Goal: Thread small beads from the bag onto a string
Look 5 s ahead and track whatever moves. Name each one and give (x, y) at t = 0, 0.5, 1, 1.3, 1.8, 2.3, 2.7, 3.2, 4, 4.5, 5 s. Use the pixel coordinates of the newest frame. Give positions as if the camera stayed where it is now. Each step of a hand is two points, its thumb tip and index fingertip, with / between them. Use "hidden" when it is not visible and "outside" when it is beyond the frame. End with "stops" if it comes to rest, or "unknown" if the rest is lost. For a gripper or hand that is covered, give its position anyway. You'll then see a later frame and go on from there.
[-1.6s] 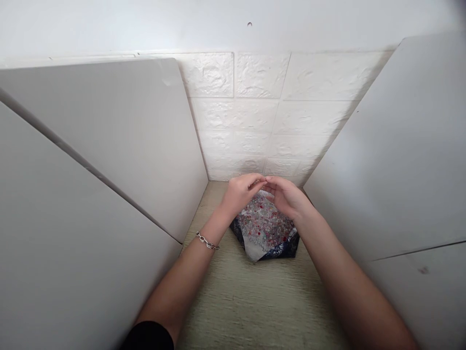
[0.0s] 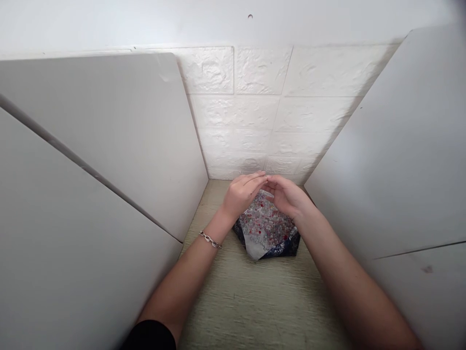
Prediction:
left hand: (262, 185)/(269, 180) (263, 186)/(271, 180) (263, 186)/(268, 182) (263, 187)/(270, 183) (266, 180)/(269, 179) (267, 177)/(266, 176) stops

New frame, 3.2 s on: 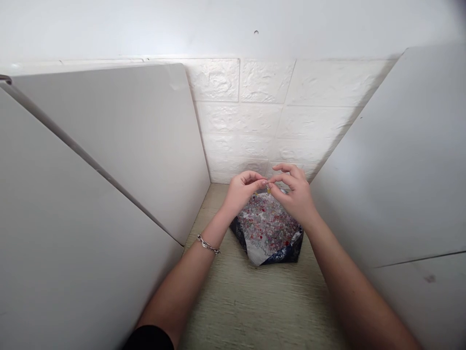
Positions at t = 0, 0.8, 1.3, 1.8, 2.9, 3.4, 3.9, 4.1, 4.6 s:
left hand: (269, 181)/(264, 181) (268, 180)/(268, 185) (270, 179)/(269, 183) (269, 179)/(271, 184) (268, 180)/(270, 183) (268, 180)/(270, 185) (267, 183)/(272, 186) stops

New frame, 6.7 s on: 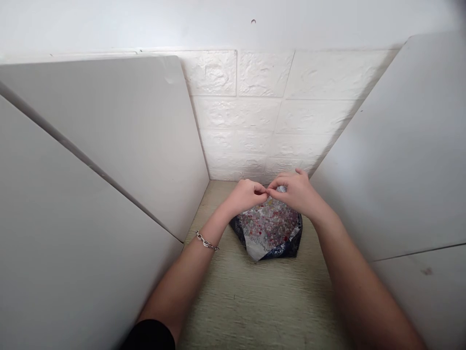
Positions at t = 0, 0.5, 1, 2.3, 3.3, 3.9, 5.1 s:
thin string with small beads: (269, 197) (271, 194) (272, 192) (269, 188) (268, 189) (267, 188) (266, 192)
left hand: (266, 196)/(260, 203) (268, 189)/(269, 194) (271, 189)/(269, 196) (271, 184)/(270, 189) (268, 183)/(268, 190) stops
right hand: (269, 189)/(270, 195) (272, 182)/(271, 185) (273, 180)/(272, 184) (273, 182)/(270, 185) (271, 183)/(271, 186) (271, 183)/(269, 185) (267, 183)/(265, 188)

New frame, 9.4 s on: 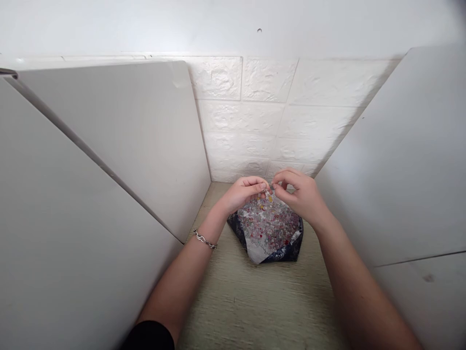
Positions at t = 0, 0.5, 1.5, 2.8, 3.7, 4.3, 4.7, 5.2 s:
thin string with small beads: (268, 193) (268, 193) (265, 191) (261, 185) (256, 186) (253, 188) (248, 189) (245, 190)
left hand: (270, 186)/(269, 191) (269, 187)/(269, 192) (264, 183)/(264, 190) (261, 176)/(263, 178) (257, 173)/(257, 177) (254, 175)/(256, 180) (247, 174)/(250, 179) (245, 175)/(247, 179)
right hand: (275, 186)/(273, 189) (275, 188)/(272, 190) (270, 187)/(264, 188) (268, 182)/(266, 186) (262, 186)/(260, 190) (258, 192)/(256, 197) (255, 196)/(253, 202) (257, 196)/(257, 203)

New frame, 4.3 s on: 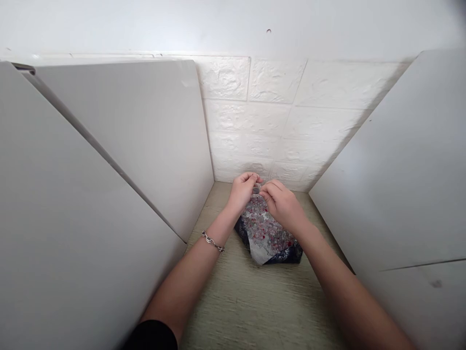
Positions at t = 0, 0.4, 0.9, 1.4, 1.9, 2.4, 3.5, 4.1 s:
thin string with small beads: (257, 189) (252, 190) (249, 191) (275, 188) (287, 187) (295, 202) (296, 215) (297, 215)
left hand: (258, 175)/(260, 180) (251, 174)/(254, 179) (249, 175)/(251, 179) (273, 176)/(279, 178) (287, 179)/(281, 173) (301, 190)/(291, 183) (304, 194)/(290, 185) (301, 191)/(285, 184)
right hand: (262, 193)/(260, 198) (259, 197)/(257, 202) (261, 197)/(261, 204) (292, 171)/(289, 179) (312, 165)/(308, 169) (307, 195)/(305, 193) (312, 201)/(307, 204) (314, 202)/(310, 205)

